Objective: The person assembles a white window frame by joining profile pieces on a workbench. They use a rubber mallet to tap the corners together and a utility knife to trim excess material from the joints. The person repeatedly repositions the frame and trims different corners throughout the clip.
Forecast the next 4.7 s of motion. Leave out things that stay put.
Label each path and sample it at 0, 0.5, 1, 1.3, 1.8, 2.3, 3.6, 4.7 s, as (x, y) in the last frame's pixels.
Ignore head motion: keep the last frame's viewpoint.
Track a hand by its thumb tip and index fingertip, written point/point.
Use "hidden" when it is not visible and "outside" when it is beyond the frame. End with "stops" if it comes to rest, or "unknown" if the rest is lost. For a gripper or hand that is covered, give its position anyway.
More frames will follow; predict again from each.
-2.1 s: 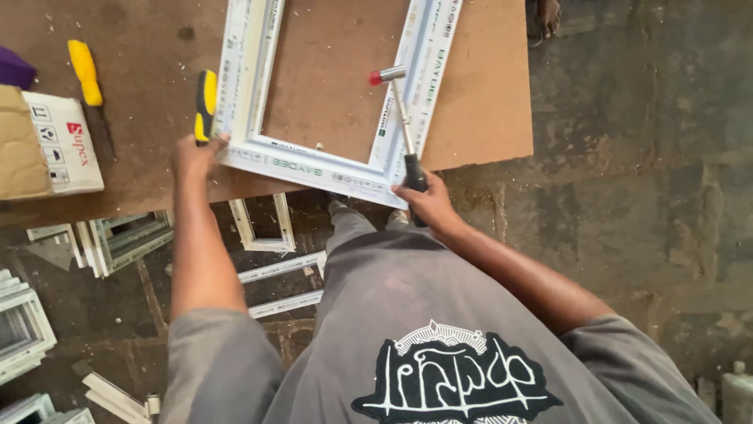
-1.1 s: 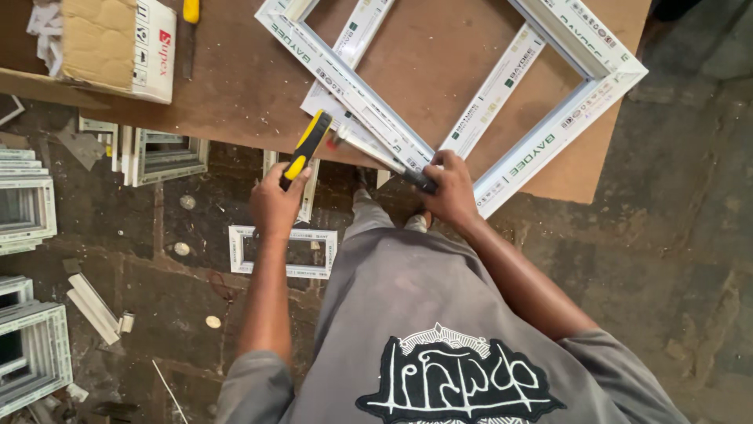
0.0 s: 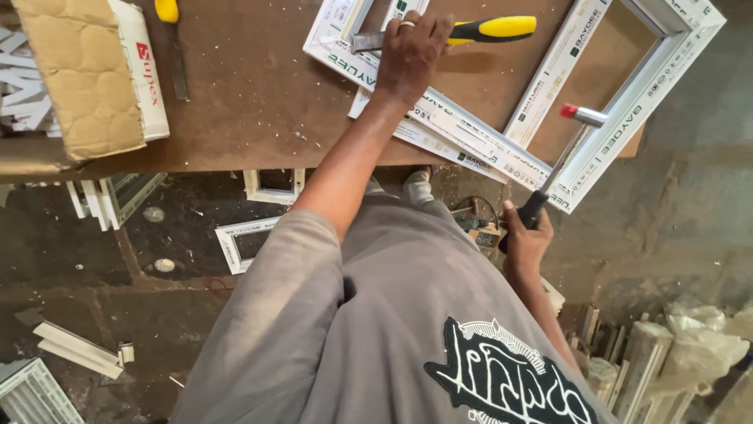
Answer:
yellow and black handled chisel: (445, 33) (438, 24) (429, 21) (423, 15) (417, 17) (415, 19) (411, 26) (408, 24)
red-tipped mallet: (553, 174) (544, 166) (574, 110) (571, 88) (573, 80) (555, 87) (533, 91) (558, 90)
left hand: (447, 41)/(449, 14) (442, 35)/(440, 4) (446, 25)/(420, 10) (442, 21)/(416, 8) (433, 26)/(412, 15) (421, 26)/(409, 18) (407, 26)/(405, 28) (403, 25)/(402, 27)
right hand: (508, 205)/(515, 212) (499, 198)/(504, 207) (548, 150)/(535, 150) (541, 131)/(536, 133) (539, 125)/(529, 129) (530, 131)/(523, 134) (520, 132)/(514, 134) (527, 129)/(519, 130)

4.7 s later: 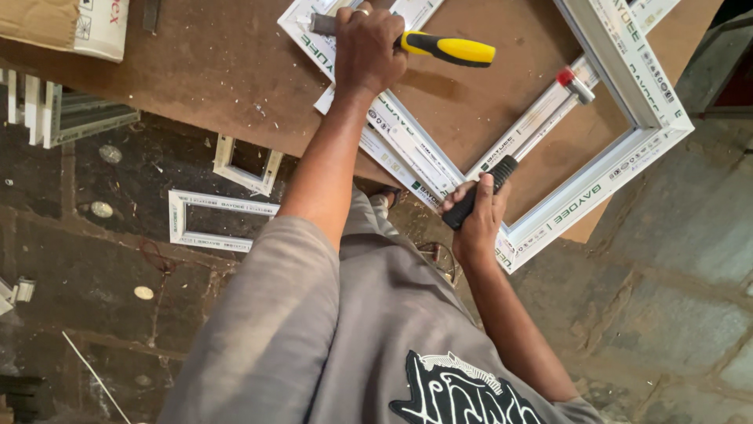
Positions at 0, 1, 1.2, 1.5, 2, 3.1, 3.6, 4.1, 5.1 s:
yellow and black handled chisel: (402, 40) (398, 36) (398, 34) (398, 33) (396, 32) (388, 24) (386, 23) (386, 21) hidden
red-tipped mallet: (524, 147) (510, 136) (505, 131) (529, 132) (531, 124) (492, 114) (500, 114) (513, 109) (521, 97)
left hand: (398, 40)/(395, 40) (395, 37)/(393, 35) (391, 32)/(390, 31) (391, 33)/(391, 28) (391, 32)/(390, 29) (385, 27)/(382, 21) (380, 23)/(379, 19) (379, 26)/(379, 19) unknown
right hand: (486, 176)/(479, 176) (486, 170)/(479, 175) (487, 167)/(482, 172) (492, 165)/(484, 170) (494, 158)/(488, 162) (485, 150)/(481, 156) (487, 151)/(481, 157) (494, 142)/(487, 147) (492, 130)/(483, 134)

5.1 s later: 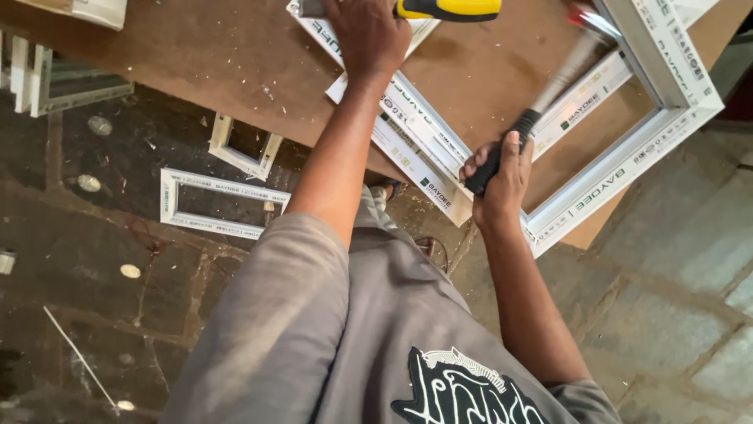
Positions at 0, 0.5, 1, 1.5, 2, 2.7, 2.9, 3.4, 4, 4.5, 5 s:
yellow and black handled chisel: hidden hidden (402, 8) (400, 7) (394, 6) outside outside outside outside outside (382, 166)
red-tipped mallet: (540, 102) (535, 97) (559, 101) (535, 105) (499, 105) (513, 148) (497, 152) (494, 158) (511, 166) (528, 141) (724, 111)
white window frame: (506, 53) (506, 53) (506, 53) (506, 53) (506, 53) (506, 53) (506, 53) (511, 63) (518, 67) (519, 60) (540, 43)
right hand: (508, 133)/(497, 137) (514, 131)/(504, 137) (519, 132)/(523, 139) (489, 146)/(495, 147) (479, 151)/(484, 152) (471, 177)/(483, 180) (453, 179)/(465, 182) (452, 176)/(462, 182) (473, 173)/(478, 180) (492, 153)/(498, 157) (685, 100)/(697, 102)

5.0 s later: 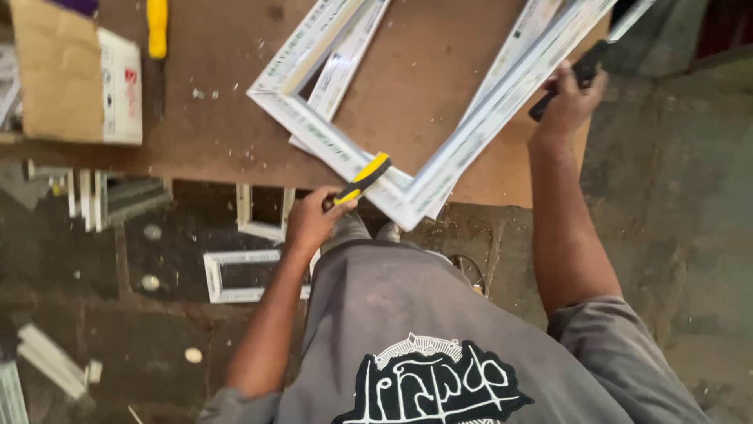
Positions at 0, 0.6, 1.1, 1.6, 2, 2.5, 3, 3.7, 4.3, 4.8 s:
yellow and black handled chisel: (353, 188) (371, 101) (379, 100) (375, 103) (373, 102) (373, 101) (372, 100) (370, 100) (360, 96) (370, 100)
red-tipped mallet: (602, 49) (460, 184) (474, 182) (482, 190) (488, 182) (467, 168) (461, 168) (487, 165) (488, 157) (472, 160)
white window frame: (435, 53) (419, 75) stops
left hand: (351, 208)/(338, 198) (372, 109)/(373, 83) (391, 107)/(382, 83) (391, 108)/(383, 89) (391, 106)/(381, 86) (390, 105)/(380, 89) (389, 105)/(378, 87) (387, 103)/(375, 90) (375, 99)/(363, 84) (388, 107)/(377, 85)
right hand: (567, 53)/(580, 51) (444, 225)/(453, 212) (452, 219)/(461, 209) (462, 227)/(470, 218) (472, 220)/(475, 218) (458, 208)/(459, 204) (452, 205)/(454, 201) (464, 194)/(465, 192) (461, 188)/(462, 188) (458, 193)/(460, 195)

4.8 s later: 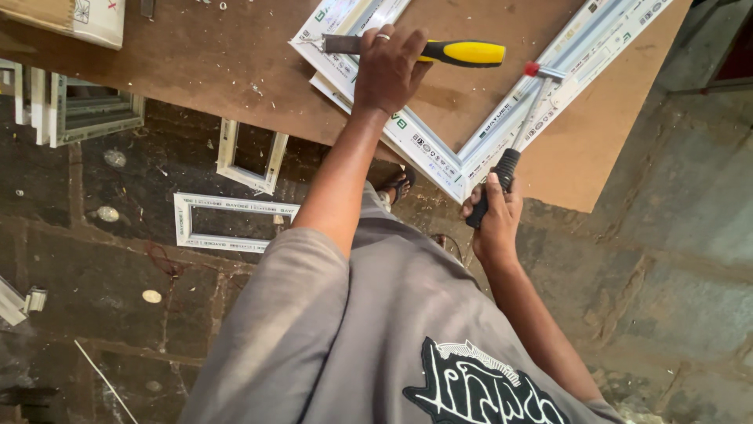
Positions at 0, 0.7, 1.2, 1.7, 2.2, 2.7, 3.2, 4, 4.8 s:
yellow and black handled chisel: (414, 49) (412, 52) (409, 50) (407, 50) (401, 48) (406, 54) (403, 49) (394, 49) (385, 45)
red-tipped mallet: (515, 143) (530, 161) (519, 154) (529, 149) (516, 141) (524, 148) (511, 145) (503, 148) (483, 136)
left hand: (432, 62)/(427, 33) (428, 64)/(422, 41) (425, 63)/(419, 37) (423, 59)/(417, 32) (418, 53)/(411, 35) (420, 64)/(414, 45) (417, 57)/(412, 37) (407, 54)/(404, 40) (394, 47)/(394, 33)
right hand: (491, 176)/(492, 178) (491, 190)/(488, 185) (485, 184)/(483, 183) (498, 176)/(494, 174) (495, 173)/(489, 175) (486, 184)/(491, 179) (482, 180)/(480, 177) (465, 184)/(467, 182) (468, 175)/(467, 174)

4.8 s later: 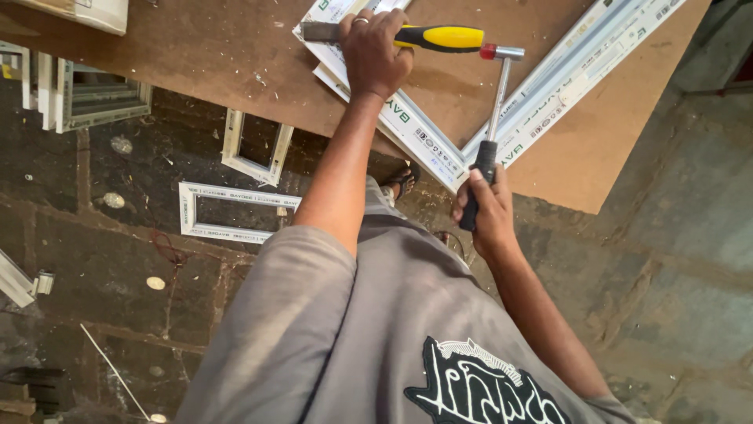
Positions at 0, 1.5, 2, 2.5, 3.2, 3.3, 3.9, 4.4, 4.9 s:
yellow and black handled chisel: (394, 35) outside (304, 27) (301, 17) (321, 23) (316, 11) (417, 52) (408, 38) (404, 30)
red-tipped mallet: (492, 132) (493, 130) (481, 135) (461, 147) (452, 163) (445, 170) (457, 164) (512, 154) (555, 128)
white window frame: (482, 21) (499, 12) (488, 19) (479, 37) (470, 31) (470, 29) (485, 11) stops
left hand: (403, 38)/(404, 24) outside (311, 53)/(307, 55) (309, 33)/(293, 53) (322, 57)/(314, 49) (318, 48)/(303, 21) (433, 65)/(432, 36) (430, 49)/(417, 16) (435, 39)/(413, 13)
right hand: (475, 172)/(474, 171) (464, 180)/(480, 166) (442, 172)/(455, 170) (422, 178)/(435, 177) (413, 192)/(427, 193) (410, 195)/(424, 197) (431, 196)/(446, 192) (486, 195)/(496, 186) (518, 172)/(516, 161)

